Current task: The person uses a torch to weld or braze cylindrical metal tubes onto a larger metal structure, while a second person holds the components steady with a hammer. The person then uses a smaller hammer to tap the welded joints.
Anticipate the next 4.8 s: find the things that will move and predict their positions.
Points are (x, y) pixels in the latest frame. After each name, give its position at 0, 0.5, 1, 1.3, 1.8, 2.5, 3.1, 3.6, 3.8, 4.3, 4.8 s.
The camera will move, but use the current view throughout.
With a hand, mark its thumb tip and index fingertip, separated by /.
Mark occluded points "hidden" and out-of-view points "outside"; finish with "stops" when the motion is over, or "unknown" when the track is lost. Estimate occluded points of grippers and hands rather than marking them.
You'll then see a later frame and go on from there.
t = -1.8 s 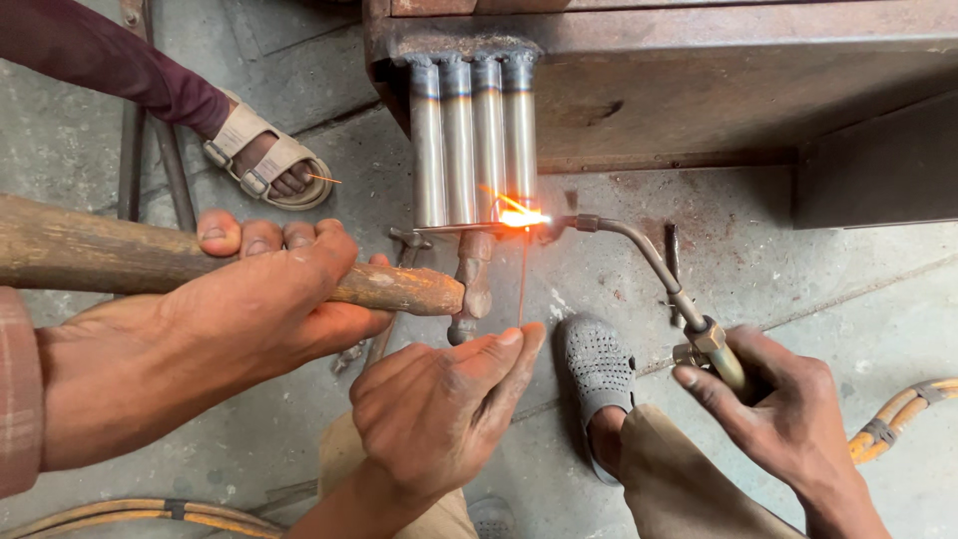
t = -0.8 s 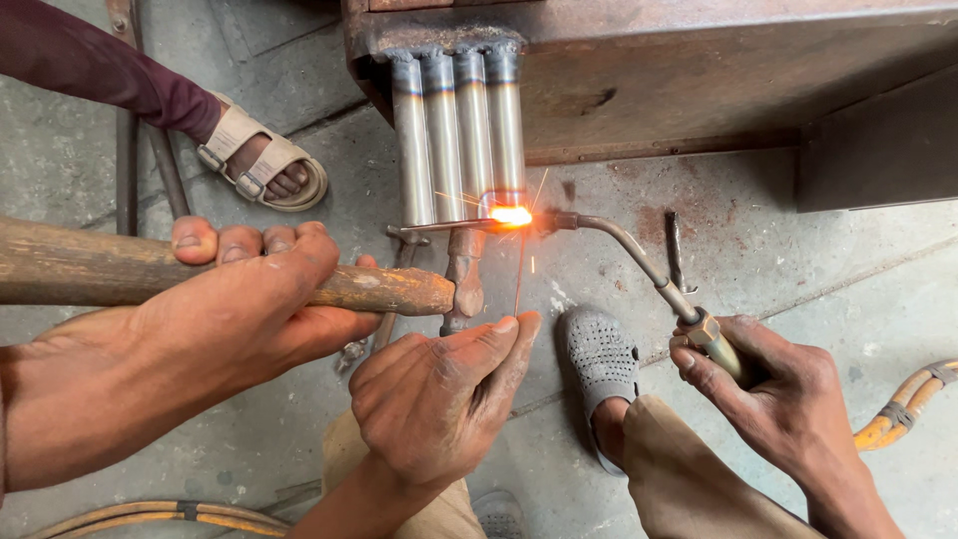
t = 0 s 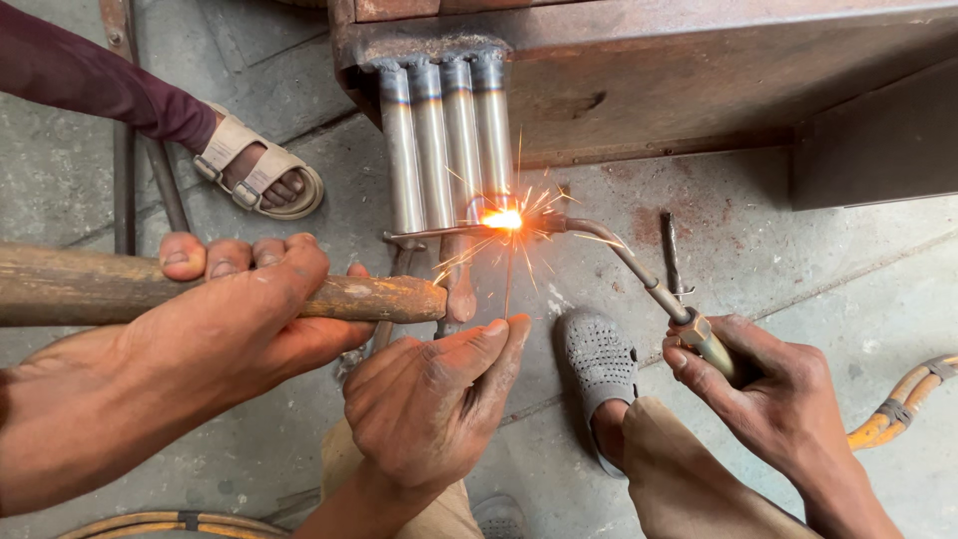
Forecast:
gas welding torch: (674, 308) (672, 312) (669, 311) (673, 311) (677, 311) (672, 310) (681, 300) (678, 281) (669, 269) (736, 244) (703, 262)
thin filler rod: (509, 275) (512, 277) (512, 270) (515, 270) (514, 271) (513, 269) (533, 304) hidden hidden hidden hidden
left hand: (525, 327)/(493, 325) (527, 326)/(496, 323) (527, 321)/(496, 319) (530, 321)/(500, 318) (526, 315)/(497, 315) (530, 315)/(500, 319) (534, 352)/(506, 344) (301, 330)/(269, 310) (315, 299)/(269, 275) (520, 274)/(499, 283) (425, 277)/(436, 283)
right hand: (677, 361)/(682, 334) (679, 362)/(684, 339) (675, 359)/(681, 332) (679, 359)/(684, 335) (682, 359)/(686, 332) (678, 359)/(683, 333) (685, 354)/(692, 329) (689, 350)/(699, 312) (671, 341)/(683, 308) (709, 311)/(730, 275) (691, 329)/(699, 300)

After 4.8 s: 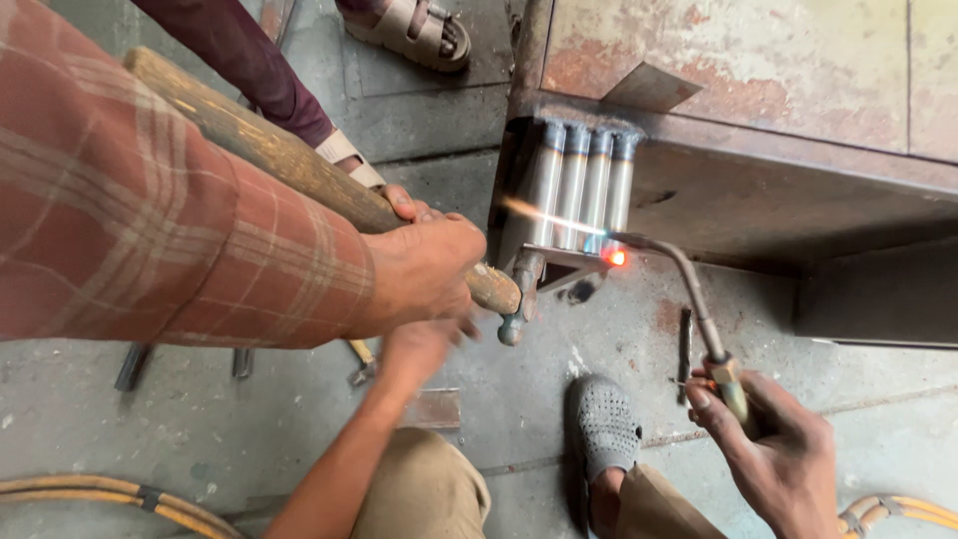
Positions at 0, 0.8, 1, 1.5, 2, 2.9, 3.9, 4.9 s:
gas welding torch: (714, 344) (675, 338) stops
left hand: (468, 307)/(472, 315) (417, 198)/(440, 166) (406, 192)/(439, 166) (414, 193)/(448, 166) (417, 195)/(452, 165) (454, 248)/(443, 211) (449, 254)/(423, 211) (466, 263)/(436, 214)
right hand: (699, 397)/(704, 376) (672, 393)/(680, 373) (672, 392)/(677, 374) stops

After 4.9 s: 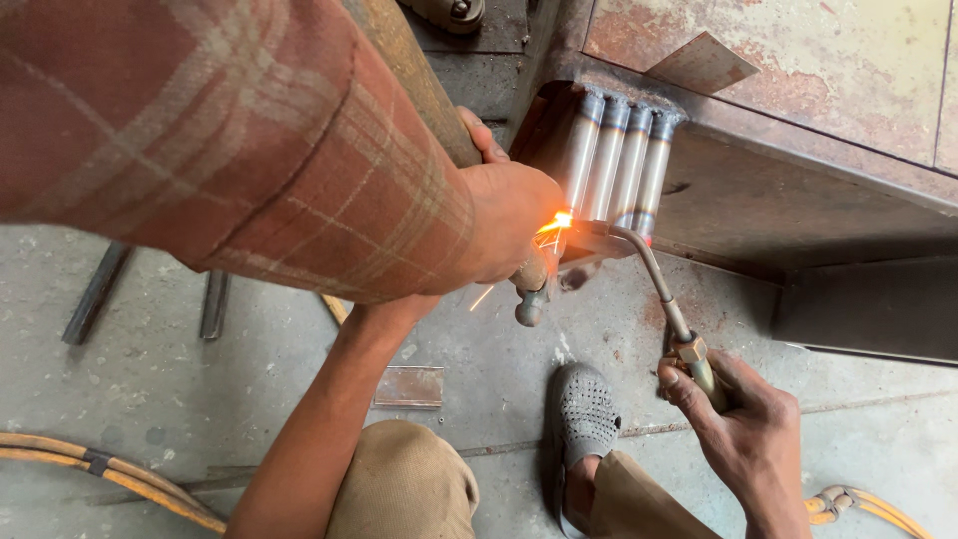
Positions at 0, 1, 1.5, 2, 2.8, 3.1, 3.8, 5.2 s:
gas welding torch: (680, 325) (686, 322) (806, 371) (794, 379) (765, 357) (767, 356) (764, 351) (774, 359)
thin filler rod: hidden hidden hidden (522, 197) (561, 182) (558, 179) (555, 180) (552, 188)
left hand: (476, 237)/(451, 181) (455, 219)/(441, 195) (356, 296)/(353, 291) (475, 188)/(468, 174) (540, 190)/(526, 178) (539, 187)/(526, 177) (537, 187)/(523, 175) (535, 195)/(521, 183)
right hand: (668, 378)/(677, 362) (680, 380)/(691, 358) (800, 441)/(828, 422) (792, 439)/(815, 409) (758, 418)/(785, 384) (755, 416)/(785, 386) (752, 407)/(782, 382) (764, 417)/(790, 388)

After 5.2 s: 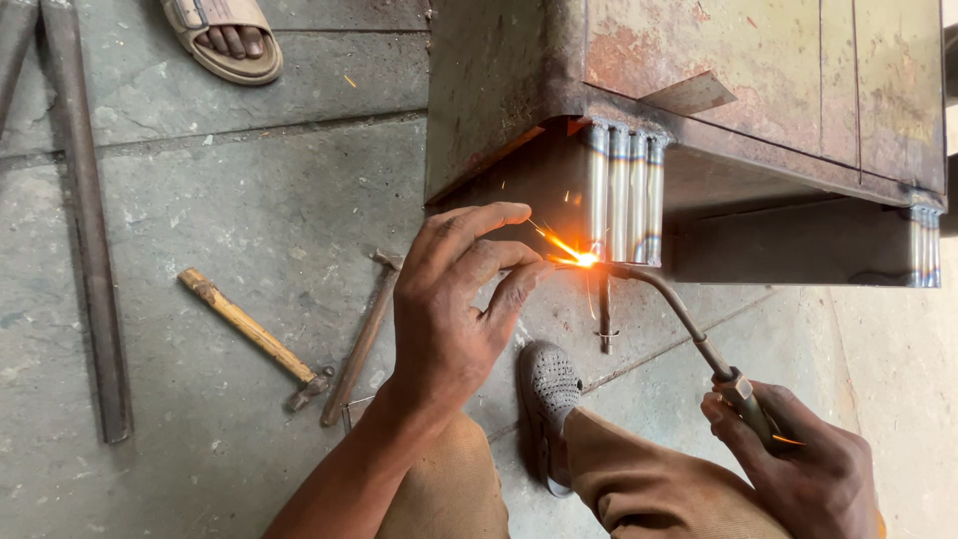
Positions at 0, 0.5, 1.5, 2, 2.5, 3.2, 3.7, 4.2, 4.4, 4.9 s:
gas welding torch: (717, 364) (717, 363) (730, 360) (571, 375) (582, 416) (553, 428) (564, 422) (572, 415) stops
thin filler rod: (564, 265) (560, 265) (518, 269) (510, 239) (502, 207) (529, 256) (521, 261) (515, 254) stops
left hand: (543, 270)/(528, 259) (542, 269)/(526, 257) (495, 248)/(487, 236) (597, 386)/(635, 384) (448, 219)/(469, 195) (479, 251)/(482, 235) (485, 274)/(480, 260) stops
right hand: (715, 416)/(730, 387) (715, 419)/(729, 385) (721, 405)/(737, 382) (591, 393)/(608, 372) (562, 434)/(589, 430) (534, 435)/(561, 439) (540, 431)/(568, 434) (547, 424)/(574, 425) (552, 425)/(578, 426) (552, 417)/(579, 419)

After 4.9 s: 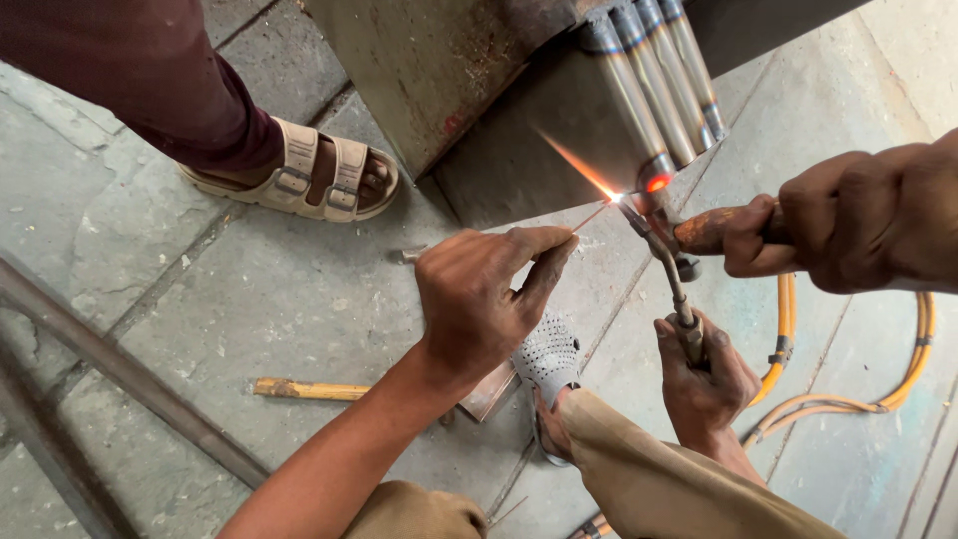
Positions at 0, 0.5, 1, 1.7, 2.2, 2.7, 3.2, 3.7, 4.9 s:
gas welding torch: (681, 305) (685, 305) (689, 306) (688, 304) (690, 301) (689, 301) (695, 301) stops

